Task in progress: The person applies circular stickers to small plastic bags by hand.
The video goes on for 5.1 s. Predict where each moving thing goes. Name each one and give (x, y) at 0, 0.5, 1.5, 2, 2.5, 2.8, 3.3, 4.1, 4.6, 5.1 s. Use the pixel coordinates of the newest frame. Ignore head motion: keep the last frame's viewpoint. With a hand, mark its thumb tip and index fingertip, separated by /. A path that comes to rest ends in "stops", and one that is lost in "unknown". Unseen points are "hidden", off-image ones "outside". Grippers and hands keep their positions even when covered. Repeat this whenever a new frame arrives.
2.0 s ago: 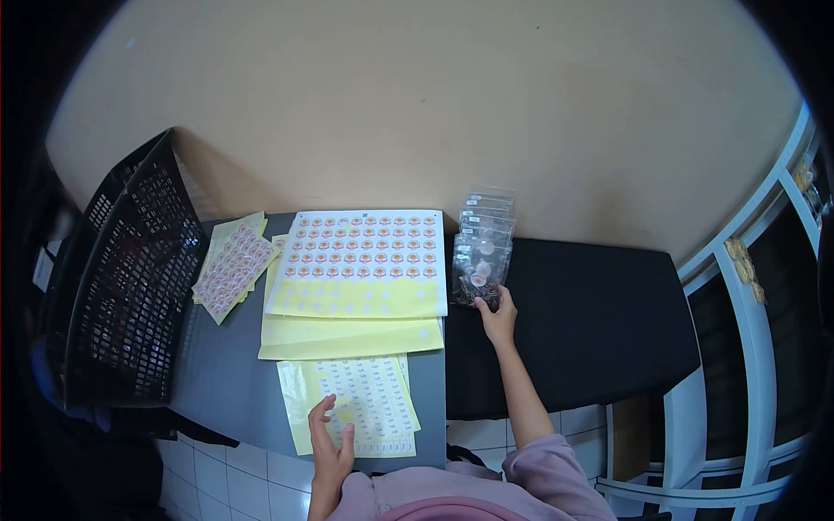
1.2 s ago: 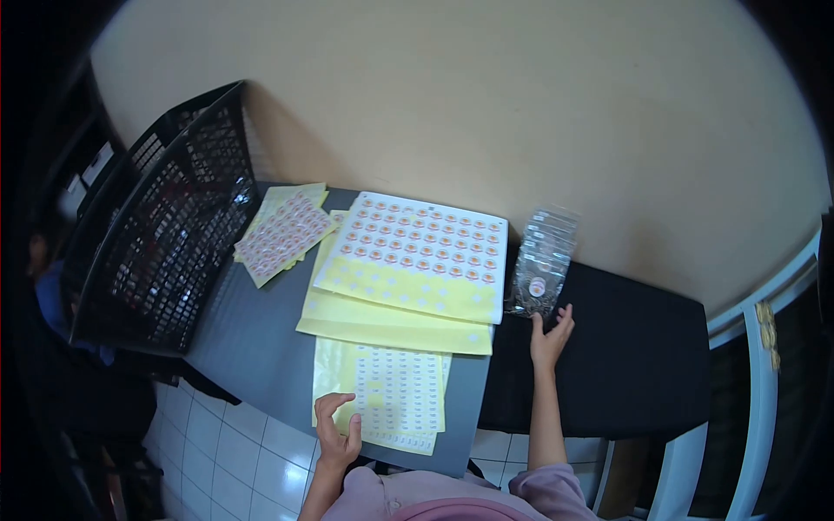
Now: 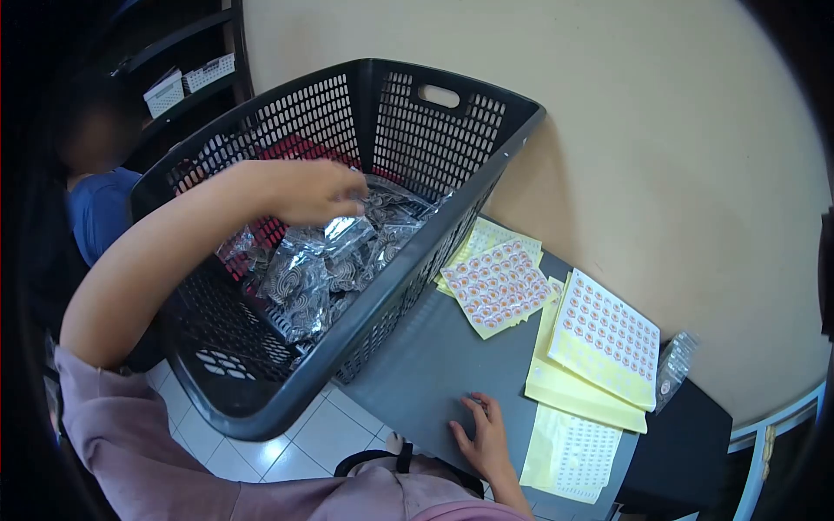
clear bag of striped snacks: hidden hidden (692, 170) (702, 385) (616, 377) (601, 386) (616, 391) (619, 373) (619, 370) (619, 364)
left hand: (358, 209)/(357, 193) (390, 280)/(396, 276) (669, 142)/(667, 127) (679, 408)/(677, 401) (598, 392)/(598, 349) (603, 370)/(604, 370) (629, 372)/(631, 355) (628, 370)/(634, 340) (623, 365)/(626, 338) (620, 357)/(617, 323)
right hand: (454, 425)/(465, 401) (473, 396)/(481, 382) (574, 420)/(592, 399) (704, 418)/(698, 370) (614, 403)/(628, 370) (618, 385)/(624, 367) (636, 379)/(639, 376) (629, 373)/(636, 370) (627, 370)/(633, 366) (639, 363)/(633, 356)

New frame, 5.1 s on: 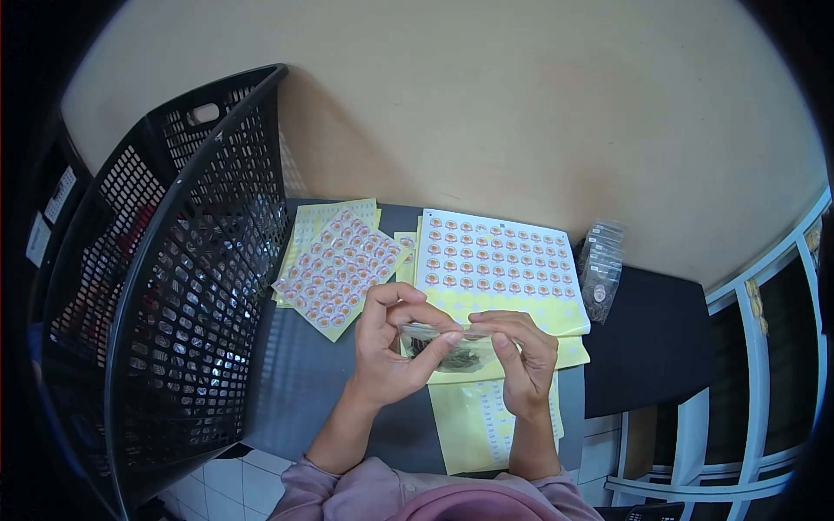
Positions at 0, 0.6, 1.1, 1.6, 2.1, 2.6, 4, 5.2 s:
clear bag of striped snacks: (451, 350) (450, 346) (453, 341) (459, 342) (461, 350) (356, 338) (346, 407) (346, 407)
yellow sheet of small white labels: (487, 425) (487, 425) (487, 425) (487, 425) (487, 425) (487, 425) (487, 426) (514, 429)
left hand: (455, 336)/(417, 299) (447, 329)/(408, 290) (440, 324)/(400, 274) (430, 322)/(389, 273) (423, 342)/(412, 282) (365, 321)/(385, 333) (443, 432)/(440, 393) (473, 388)/(460, 362)
right hand: (490, 335)/(478, 327) (496, 331)/(487, 325) (502, 325)/(494, 322) (509, 325)/(502, 322) (528, 332)/(508, 326) (506, 373)/(507, 360) (499, 392)/(495, 368) (483, 381)/(490, 374)

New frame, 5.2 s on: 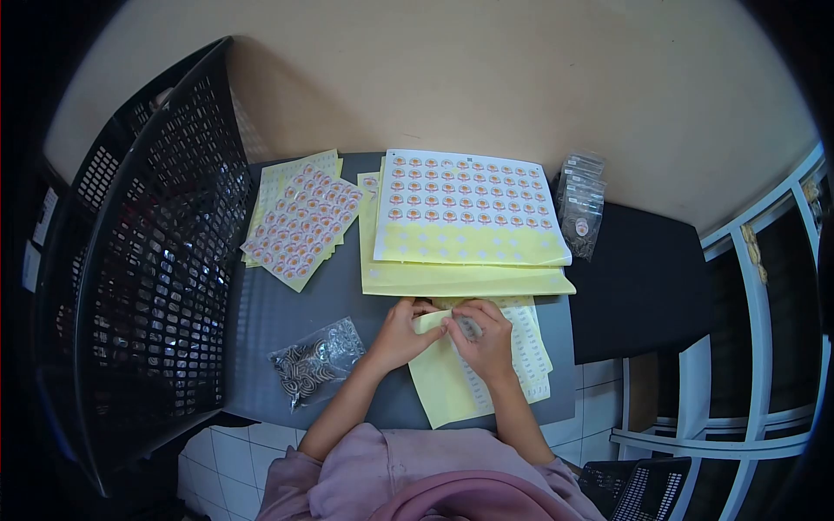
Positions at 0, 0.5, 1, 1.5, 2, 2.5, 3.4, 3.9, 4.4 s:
clear bag of striped snacks: (317, 361) (317, 361) (329, 363) (328, 350) (391, 291) (392, 289) (398, 297) (396, 315) (375, 352)
small white label: hidden (455, 314) (456, 323) (464, 311) (374, 318) (365, 311) (371, 314) (371, 315) (341, 315)
left hand: (444, 329)/(430, 302) (440, 330)/(427, 303) (319, 355)/(307, 315) (314, 344)/(309, 338) (374, 323)/(367, 292) (379, 332)/(373, 299) (378, 336)/(375, 305) (380, 339)/(374, 303) (341, 316)/(344, 316)
right hand: (452, 319)/(459, 311) (458, 315)/(460, 311) (458, 319)/(459, 317) (469, 312)/(480, 301) (379, 321)/(390, 333) (368, 320)/(379, 337) (370, 338)/(370, 333) (390, 326)/(426, 287) (405, 320)/(424, 284)

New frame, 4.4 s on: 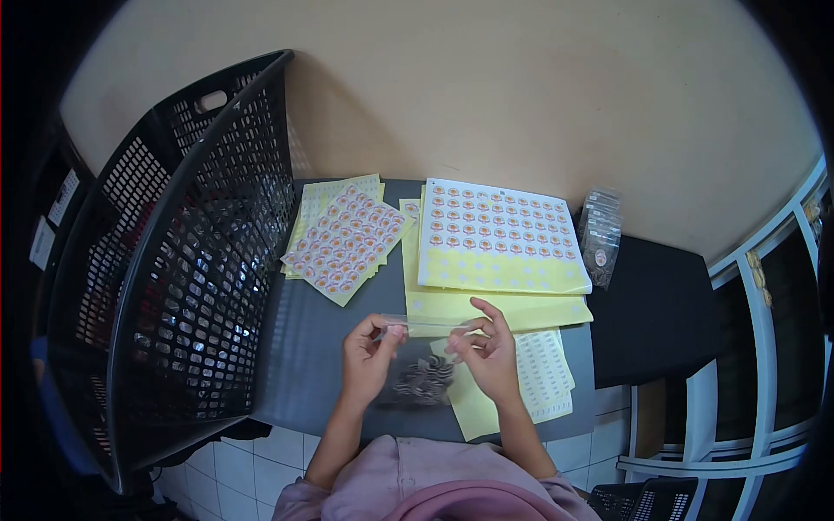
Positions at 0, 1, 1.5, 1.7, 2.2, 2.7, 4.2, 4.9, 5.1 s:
clear bag of striped snacks: (425, 362) (400, 350) (406, 358) (404, 359) (404, 359) (414, 382) (405, 360) (446, 311) (445, 312)
large white and yellow sticker sheets: (502, 236) (502, 225) (517, 220) (517, 218) (527, 220) (530, 220) (501, 244) stops
small white label: (396, 327) (374, 314) (392, 321) (392, 322) (393, 323) hidden hidden (426, 260) (427, 262)
round logo sticker: hidden hidden (461, 227) (461, 227) (463, 227) (463, 228) (447, 281) (463, 319) (457, 318)
left hand: (397, 327)/(399, 328) (377, 318)/(382, 314) (393, 324)/(390, 327) (393, 323)/(391, 327) (395, 324)/(392, 327) (412, 335)/(416, 318) (388, 331)/(394, 332) (443, 334)/(442, 304) (444, 336)/(444, 306)
right hand: (455, 334)/(471, 303) (462, 266)/(460, 233) (457, 244)/(464, 209) (455, 242)/(467, 214) (464, 228)/(469, 226) (467, 222)/(469, 224) (432, 369)/(455, 292) (475, 324)/(478, 323) (467, 325)/(469, 323)

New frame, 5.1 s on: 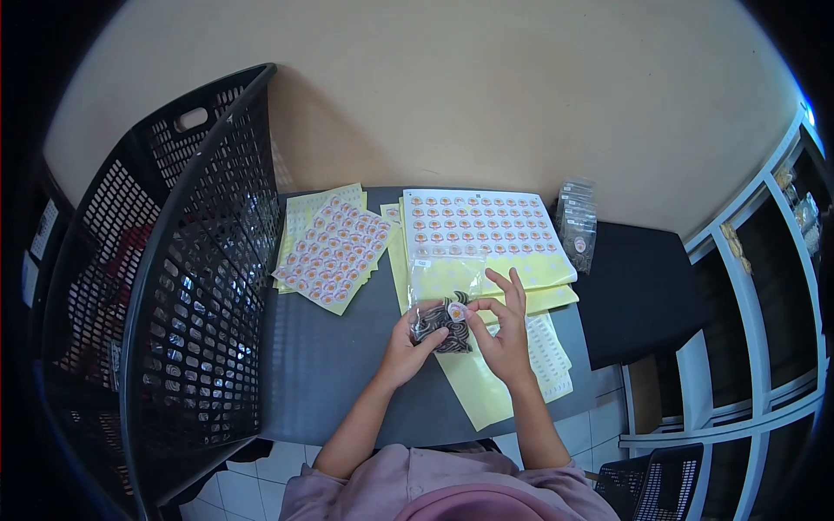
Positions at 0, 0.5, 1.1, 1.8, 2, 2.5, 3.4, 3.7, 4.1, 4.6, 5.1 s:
clear bag of striped snacks: (442, 309) (442, 307) (442, 306) (441, 307) (439, 311) (443, 319) (592, 255) (576, 252) stops
small white label: (421, 262) (419, 263) (419, 263) (419, 262) (412, 270) (422, 285) hidden hidden (589, 229) (582, 230) (619, 232)
round logo sticker: (457, 311) (446, 313) (447, 313) (447, 309) (443, 316) (447, 326) (591, 257) (575, 251) (583, 260) stops
left hand: (446, 331)/(441, 303) (445, 332)/(440, 304) (447, 338)/(439, 304) (446, 338)/(435, 302) (439, 330)/(435, 306) (444, 331)/(444, 316) (481, 366)/(480, 350) (480, 362)/(479, 347) unknown
right hand: (467, 317)/(469, 314) (457, 315)/(463, 316) (446, 318)/(462, 311) (450, 323)/(452, 296) (448, 327)/(448, 299) (461, 334)/(453, 304) (594, 260)/(600, 244) (579, 253)/(583, 238) (588, 262)/(592, 249) (588, 257)/(596, 242) (554, 366)/(553, 360)

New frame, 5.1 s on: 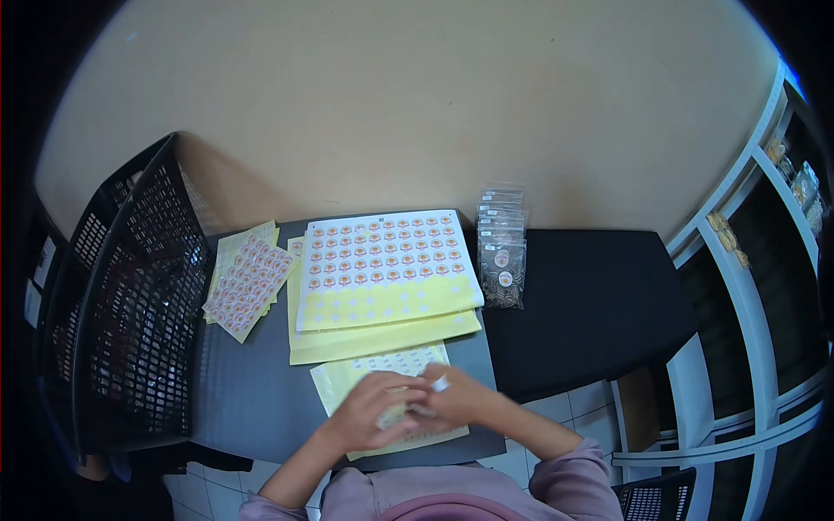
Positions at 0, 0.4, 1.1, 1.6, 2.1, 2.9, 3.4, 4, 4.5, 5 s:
clear bag of striped snacks: hidden hidden hidden (142, 377) (142, 377) (147, 371) (94, 307) (86, 280) (209, 342) (218, 358)
left hand: (410, 421)/(415, 398) (402, 435)/(402, 421) (254, 425)/(236, 424) (170, 474)/(175, 468) unknown
right hand: (419, 409)/(417, 402) (392, 462)/(392, 452) (249, 437)/(246, 426) (295, 352)/(293, 350) (293, 373)/(298, 360) (249, 400)/(244, 376) (242, 405)/(231, 390) (217, 362)/(244, 301) (292, 311)/(299, 288) (248, 332)/(247, 323)

